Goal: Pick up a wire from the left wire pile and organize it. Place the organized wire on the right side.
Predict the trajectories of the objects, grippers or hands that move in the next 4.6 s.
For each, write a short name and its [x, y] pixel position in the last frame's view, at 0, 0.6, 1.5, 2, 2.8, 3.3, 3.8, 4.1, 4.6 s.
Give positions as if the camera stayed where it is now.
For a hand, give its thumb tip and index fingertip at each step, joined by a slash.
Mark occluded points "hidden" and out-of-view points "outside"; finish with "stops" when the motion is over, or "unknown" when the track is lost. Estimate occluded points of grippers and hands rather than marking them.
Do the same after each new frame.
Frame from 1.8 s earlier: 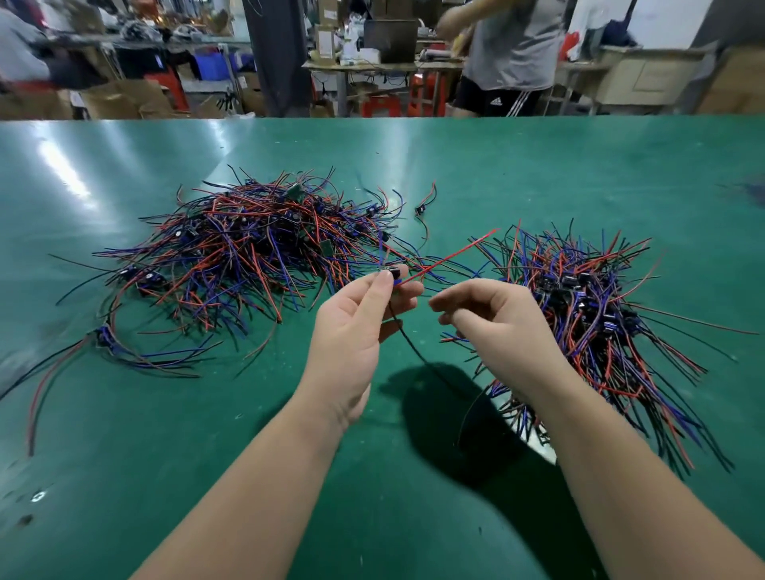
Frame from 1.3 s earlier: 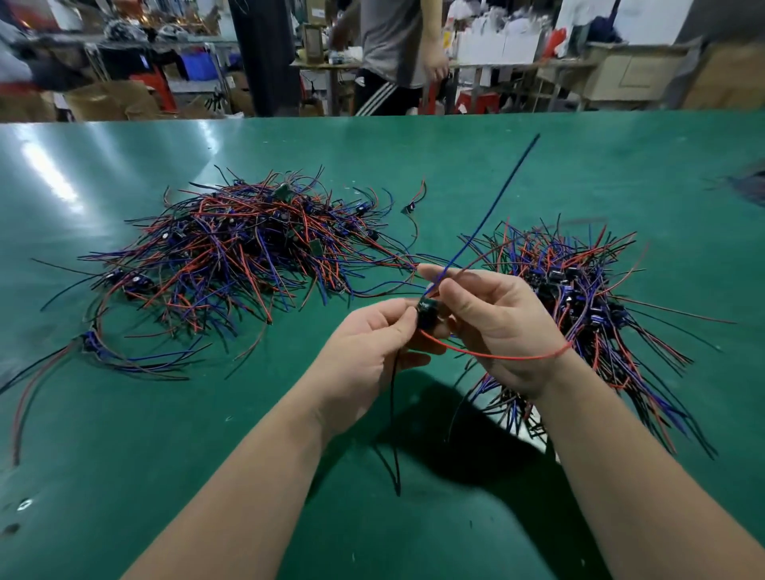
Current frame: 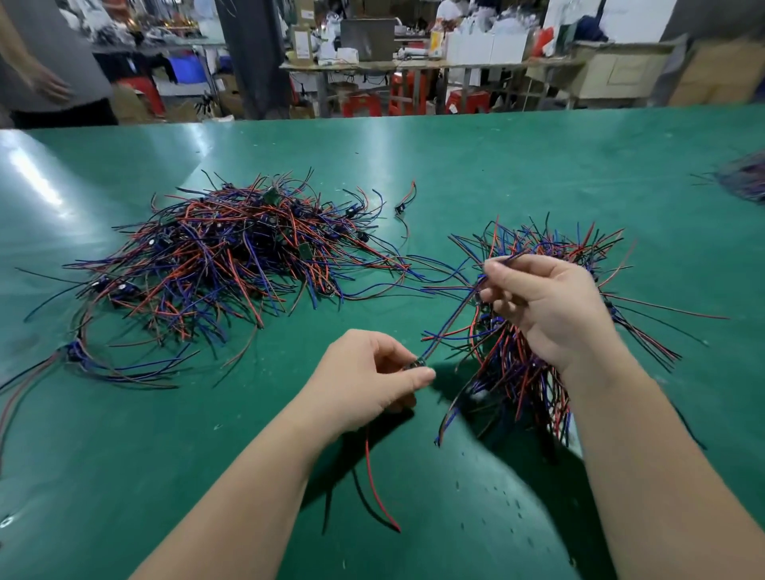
small circuit board with colored wires: [417, 364] [404, 320] [378, 278] [435, 319] [449, 416] [390, 308] [537, 286] hidden hidden
left hand: [434, 372]/[419, 374] [407, 310]/[415, 308] [378, 292]/[357, 286] [416, 302]/[425, 313] [461, 401]/[458, 415] [389, 303]/[403, 316] [310, 332]/[286, 298] [293, 323]/[281, 312] [432, 359]/[456, 347]
right hand: [483, 268]/[485, 269] [476, 273]/[471, 272] [393, 312]/[389, 277] [423, 295]/[420, 276] [497, 246]/[491, 255] [382, 320]/[397, 311] [546, 279]/[548, 278] [518, 263]/[517, 242] [433, 283]/[422, 260]

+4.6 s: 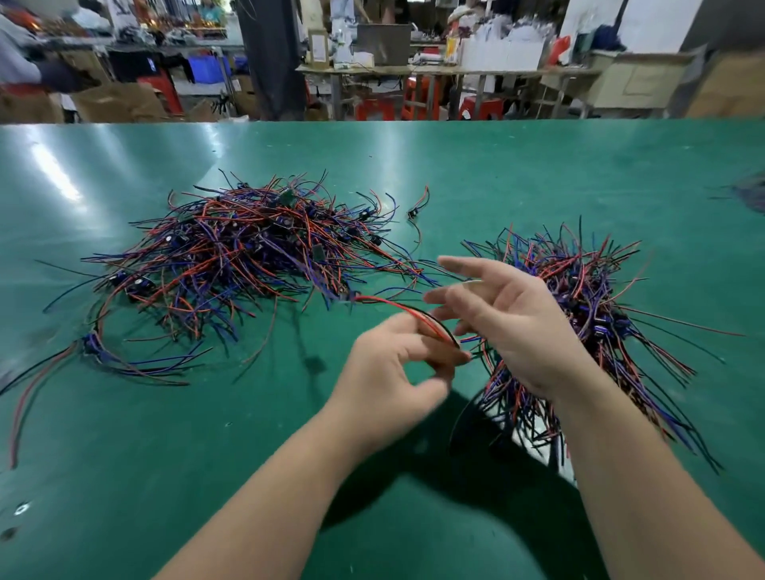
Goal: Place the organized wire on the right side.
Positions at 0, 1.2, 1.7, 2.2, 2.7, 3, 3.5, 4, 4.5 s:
small circuit board with colored wires: [349, 297] [408, 359] [422, 361] [450, 392] [421, 309] [441, 323] [467, 403] [433, 337] [538, 287]
left hand: [443, 366]/[469, 355] [438, 346]/[421, 358] [444, 364]/[433, 370] [472, 400]/[479, 379] [443, 320]/[405, 309] [440, 322]/[435, 311] [476, 412]/[455, 393] [422, 329]/[431, 328] [310, 329]/[293, 306]
right hand: [449, 290]/[437, 267] [420, 324]/[395, 335] [440, 306]/[444, 315] [540, 251]/[507, 267] [443, 300]/[429, 302] [452, 295]/[447, 310] [511, 253]/[503, 271] [423, 323]/[425, 318] [545, 272]/[559, 250]

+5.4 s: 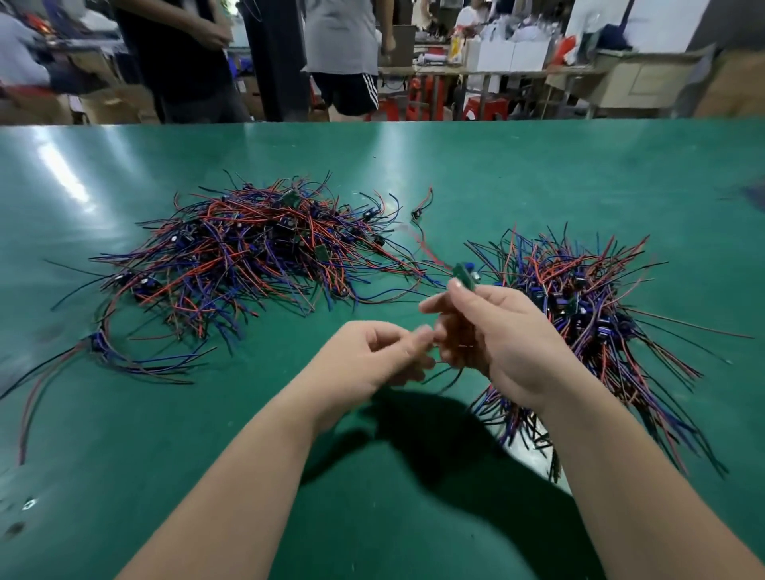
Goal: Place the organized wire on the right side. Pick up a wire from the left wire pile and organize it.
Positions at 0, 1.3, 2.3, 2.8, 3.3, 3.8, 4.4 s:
small circuit board with colored wires: [466, 275] [439, 169] [401, 209] stops
small circuit board with colored wires: hidden hidden [379, 272] [353, 255] [422, 340] [437, 403] [398, 292]
left hand: [431, 334]/[437, 354] [338, 316]/[329, 291] [465, 374]/[454, 386] [346, 267]/[358, 238] [444, 356]/[438, 332] [451, 414]/[440, 392] [418, 313]/[390, 304]
right hand: [445, 283]/[420, 311] [442, 188]/[443, 183] [436, 306]/[423, 277] [404, 337]/[392, 320] [421, 312]/[410, 314] [482, 265]/[485, 283] [422, 323]/[412, 297]

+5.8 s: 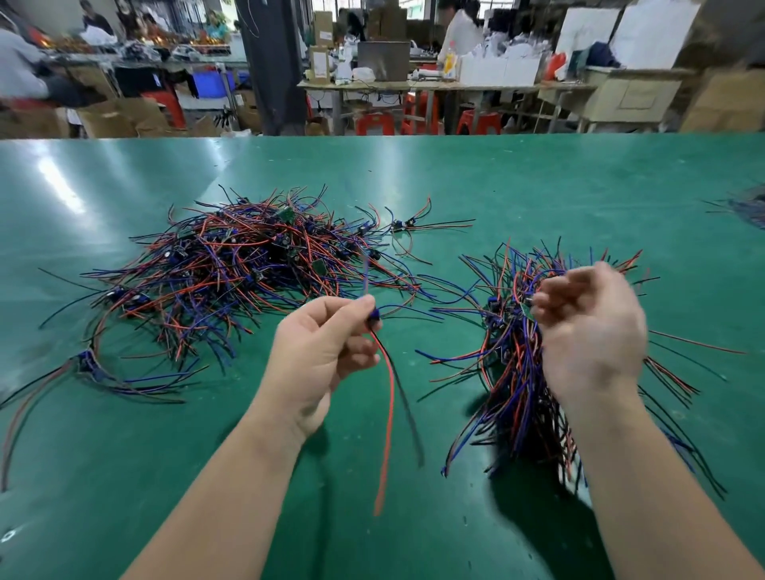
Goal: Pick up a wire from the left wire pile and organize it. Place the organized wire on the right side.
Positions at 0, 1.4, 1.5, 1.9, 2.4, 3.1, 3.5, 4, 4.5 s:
small circuit board with colored wires: hidden [445, 323] [459, 292] [462, 270] [416, 350] [438, 430] [416, 340] [430, 315] [429, 340]
left hand: [378, 304]/[371, 314] [423, 339]/[436, 325] [466, 375]/[471, 367] [308, 277]/[343, 300] [416, 342]/[435, 325] [453, 432]/[457, 428] [416, 354]/[396, 336] [394, 340]/[404, 300] [451, 359]/[448, 361]
right hand: [584, 267]/[572, 276] [446, 304]/[428, 313] [445, 311]/[438, 305] [456, 317]/[445, 303] [448, 295]/[440, 333] [505, 278]/[515, 305] [447, 321]/[445, 311] [438, 319]/[430, 304] [437, 337]/[435, 339]

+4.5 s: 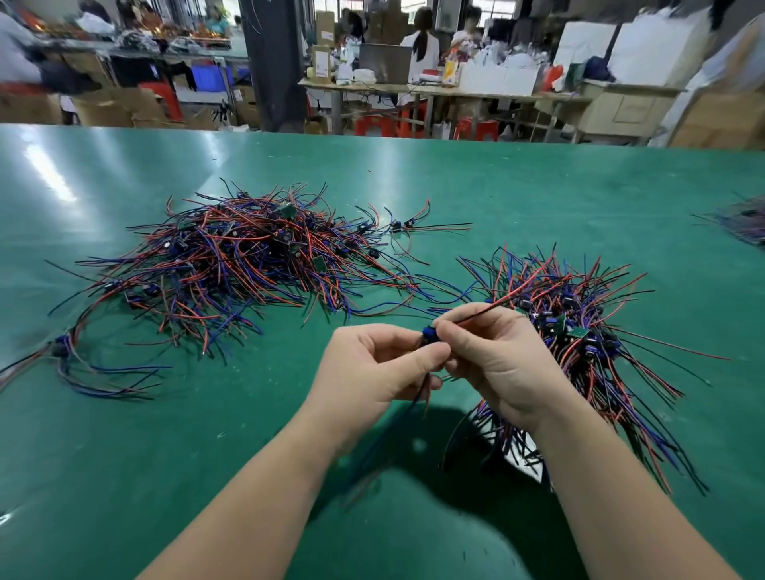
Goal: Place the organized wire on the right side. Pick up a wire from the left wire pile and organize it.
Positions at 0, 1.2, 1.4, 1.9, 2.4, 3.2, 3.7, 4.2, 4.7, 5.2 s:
small circuit board with colored wires: [432, 336] [517, 283] [534, 310] hidden hidden hidden hidden hidden hidden hidden
small circuit board with colored wires: hidden hidden hidden [292, 276] [428, 299] [369, 316] [445, 275] [429, 258] [366, 297] [426, 351]
small circuit board with colored wires: hidden hidden hidden hidden [421, 314] [377, 322] [311, 277] [309, 328] stops
left hand: [452, 354]/[449, 357] [325, 320]/[324, 290] [276, 333]/[251, 312] [291, 276]/[293, 261] [450, 355]/[457, 368] [370, 295]/[362, 285] [310, 289]/[300, 264] [395, 309]/[415, 306] [353, 282]/[376, 268] [429, 339]/[447, 357]
right hand: [439, 333]/[437, 335] [512, 285]/[505, 271] [540, 303]/[545, 283] [520, 289]/[508, 279] [449, 328]/[438, 309] [423, 336]/[411, 328] [499, 290]/[499, 276] [490, 286]/[489, 265] [425, 339]/[408, 338] [428, 338]/[417, 339]

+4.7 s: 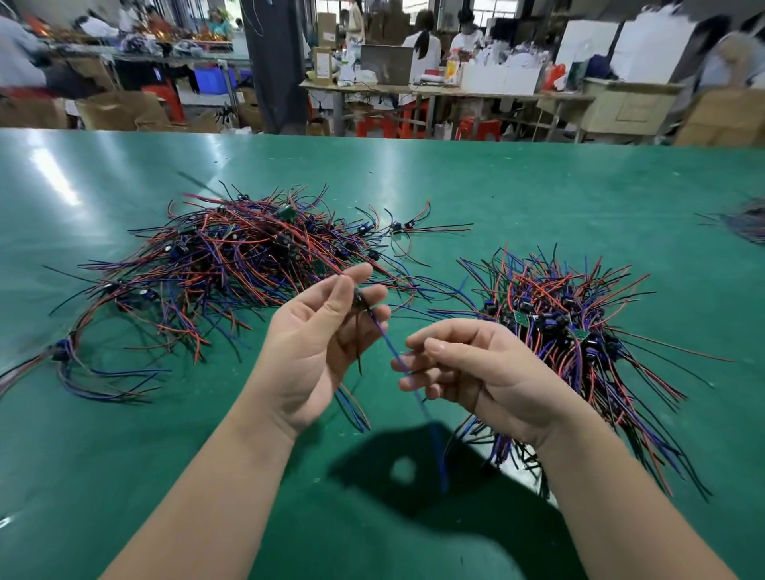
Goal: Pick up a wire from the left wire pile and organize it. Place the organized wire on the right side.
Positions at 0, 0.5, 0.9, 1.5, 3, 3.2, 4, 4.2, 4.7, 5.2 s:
small circuit board with colored wires: [362, 301] [423, 356] [440, 371] [392, 308] [460, 432] [465, 454] [416, 334] [459, 305] [544, 321] hidden
small circuit board with colored wires: [306, 329] [306, 329] [306, 329] [306, 329] [306, 329] [306, 329] [306, 329] [306, 329] [333, 333] [430, 314]
left hand: [348, 287]/[372, 272] [424, 343]/[443, 362] [460, 377]/[457, 391] [385, 309]/[413, 304] [469, 447]/[452, 445] [469, 474]/[454, 464] [412, 338]/[418, 344] [400, 334]/[407, 321] [342, 347]/[347, 328] [419, 335]/[435, 344]
right hand: [421, 344]/[404, 343] [424, 343]/[413, 343] [501, 285]/[506, 293] [493, 307]/[484, 302] [471, 299]/[474, 317] [500, 286]/[494, 303] [413, 342]/[414, 318] [460, 312]/[453, 286] [557, 313]/[572, 292] [448, 305]/[422, 307]

